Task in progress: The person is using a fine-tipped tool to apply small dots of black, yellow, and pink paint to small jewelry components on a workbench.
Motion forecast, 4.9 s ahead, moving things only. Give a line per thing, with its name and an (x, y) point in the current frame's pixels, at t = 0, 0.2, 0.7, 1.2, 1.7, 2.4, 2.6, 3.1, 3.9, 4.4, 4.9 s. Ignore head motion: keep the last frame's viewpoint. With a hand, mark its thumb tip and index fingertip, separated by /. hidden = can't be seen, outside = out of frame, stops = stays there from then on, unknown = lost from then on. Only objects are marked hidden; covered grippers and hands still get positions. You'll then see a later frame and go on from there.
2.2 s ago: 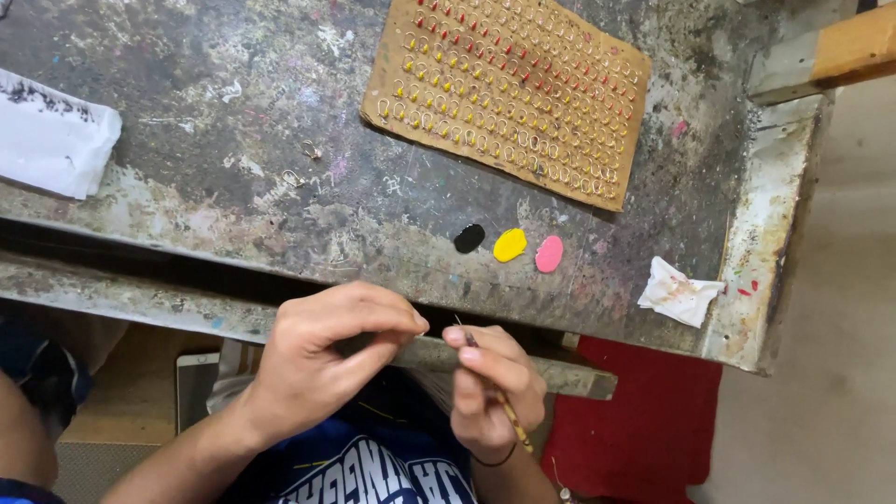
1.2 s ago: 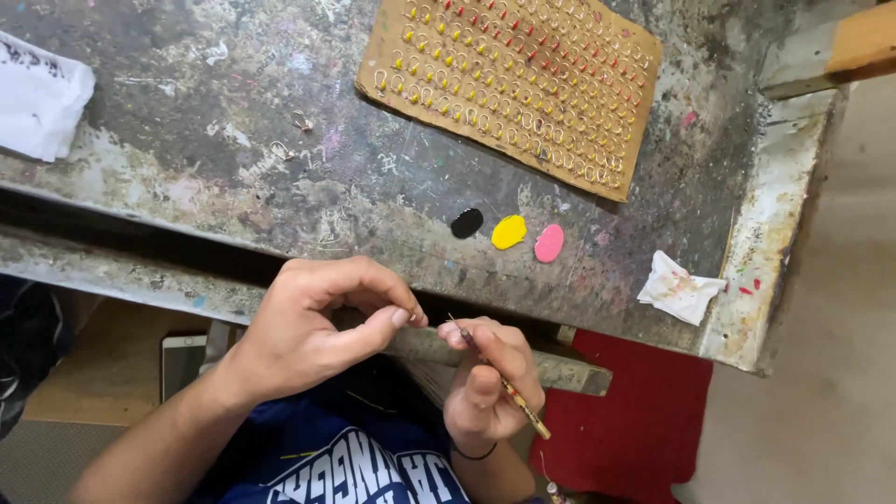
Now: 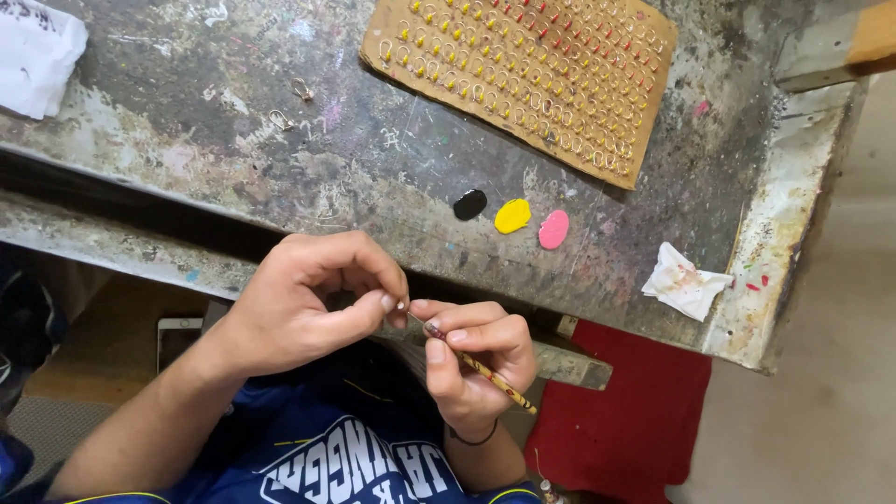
fine-tipped paint tool with yellow patterned handle: (479, 367) (477, 368) (473, 364) (472, 362) (471, 362) (470, 362) (469, 363) (476, 361) (540, 252) (547, 365) (473, 363)
left hand: (394, 296)/(396, 304) (391, 301)/(385, 307) (391, 298)/(377, 309) (388, 298)/(376, 307) (389, 297)/(375, 309) (389, 297)/(375, 309) (387, 297)/(373, 310) (387, 298)/(375, 308) (384, 302)/(376, 309) (378, 300)/(367, 308) (378, 307)/(373, 310)
right hand: (436, 338)/(460, 344) (432, 341)/(458, 347) (429, 337)/(452, 342) (427, 336)/(450, 342) (427, 337)/(451, 340) (426, 337)/(451, 340) (425, 339)/(451, 341) (433, 334)/(457, 339) (509, 218)/(508, 222) (517, 336)/(531, 329) (425, 337)/(451, 343)

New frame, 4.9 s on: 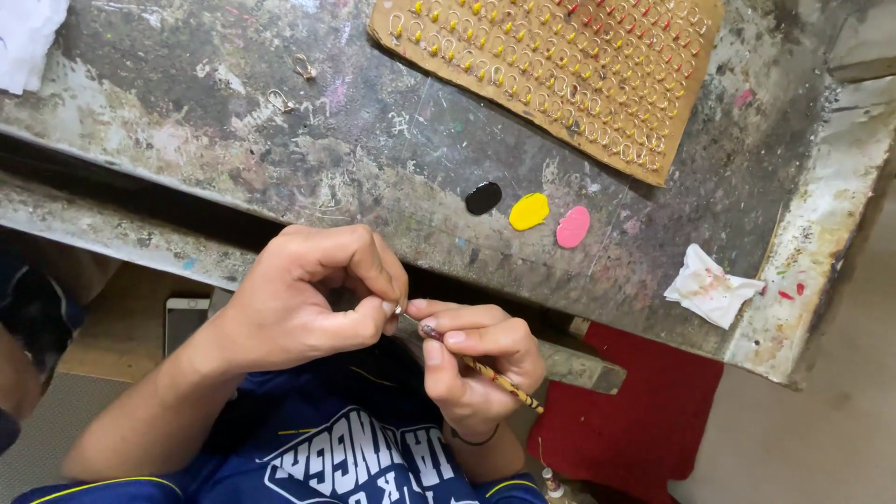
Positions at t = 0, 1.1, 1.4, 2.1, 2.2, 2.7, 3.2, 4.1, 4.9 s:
fine-tipped paint tool with yellow patterned handle: (479, 367) (475, 364) (474, 364) (473, 365) (475, 364) (731, 364) (701, 354) (610, 269) (475, 364)
small gold earring: (398, 309) (397, 308) (397, 308) (396, 308) (397, 308) (405, 300) (384, 272) (382, 279) (381, 286)
left hand: (381, 305)/(375, 309) (381, 303)/(371, 307) (381, 304)/(374, 307) (380, 304)/(373, 306) (381, 304)/(374, 307) (398, 298)/(401, 285) (371, 276)/(369, 274) (369, 277)/(362, 284) (370, 285)/(356, 290)
right hand: (429, 337)/(456, 345) (424, 338)/(450, 341) (423, 338)/(449, 341) (422, 339)/(447, 340) (428, 339)/(453, 339) (727, 308)/(732, 325) (699, 319)/(710, 323) (580, 237)/(581, 240) (439, 341)/(460, 339)

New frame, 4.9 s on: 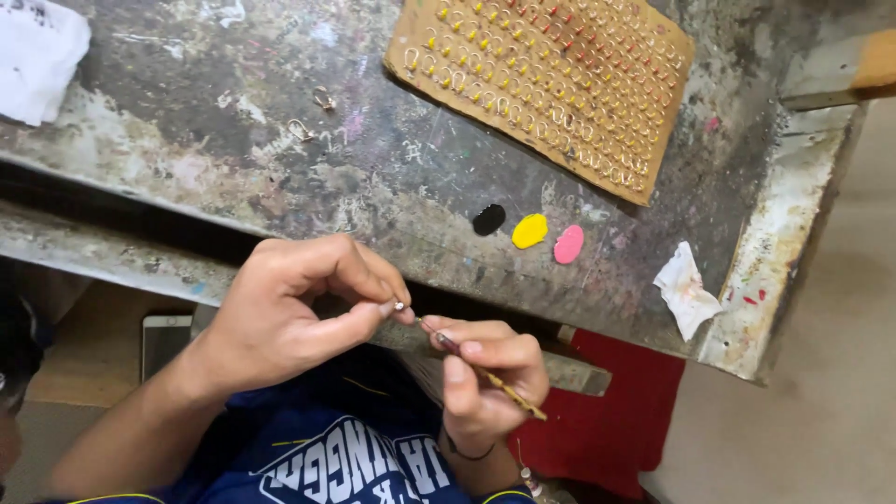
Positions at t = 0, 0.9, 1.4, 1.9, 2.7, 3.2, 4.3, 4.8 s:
fine-tipped paint tool with yellow patterned handle: (487, 375) (468, 363) (468, 362) (467, 362) (476, 362) (609, 293) (481, 375) (465, 363)
right hand: (452, 355)/(472, 352) (427, 340)/(453, 347) (426, 337)/(452, 344) (428, 339)/(454, 345) (439, 339)/(463, 343) (579, 263)/(583, 264) (440, 354)/(465, 357) (422, 340)/(444, 345)

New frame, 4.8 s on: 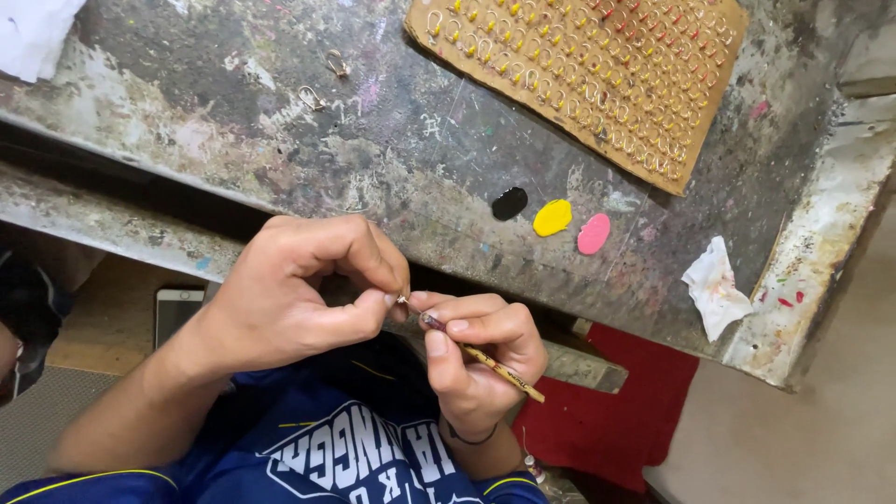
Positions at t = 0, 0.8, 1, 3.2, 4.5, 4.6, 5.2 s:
fine-tipped paint tool with yellow patterned handle: (479, 356) (478, 355) (585, 383) (684, 390) (556, 382) (553, 387) (664, 384)
small gold earring: hidden hidden hidden hidden (504, 371) (501, 376) (454, 336)
right hand: (434, 329)/(457, 336) (436, 329)/(457, 333) (556, 342)/(582, 349) (669, 350)/(677, 357) (495, 368)/(509, 360) (492, 376)/(508, 368) (651, 378)/(658, 320)

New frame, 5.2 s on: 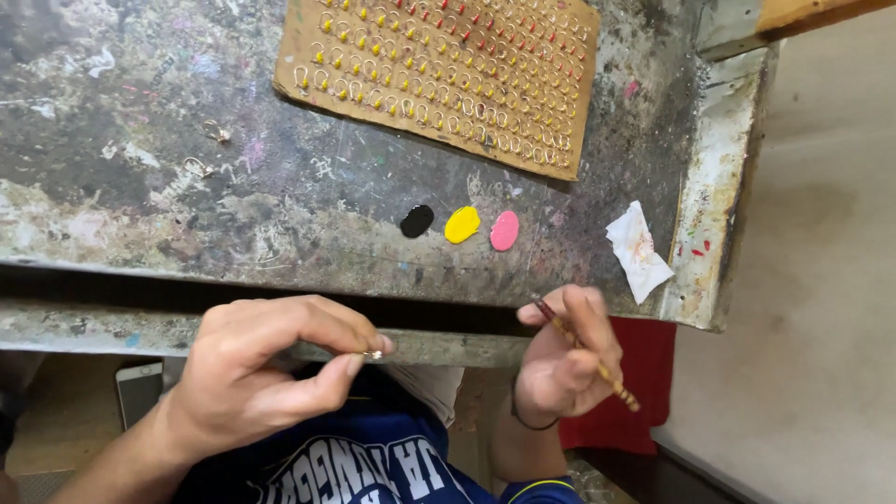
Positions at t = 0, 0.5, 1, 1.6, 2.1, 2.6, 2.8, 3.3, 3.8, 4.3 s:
fine-tipped paint tool with yellow patterned handle: (585, 353) (572, 279) (567, 280) (579, 289) (447, 356) (439, 353) stops
small gold earring: (375, 354) (346, 324) (349, 318) (354, 318) stops
left hand: (365, 356)/(368, 356) (345, 325)/(329, 330) (348, 321)/(333, 326) (347, 320)/(333, 330) (356, 317)/(341, 323) stops
right hand: (572, 350)/(572, 296) (553, 261)/(557, 261) (547, 259)/(551, 260) (563, 279)/(570, 276) (407, 341)/(433, 342) (399, 340)/(427, 342) stops

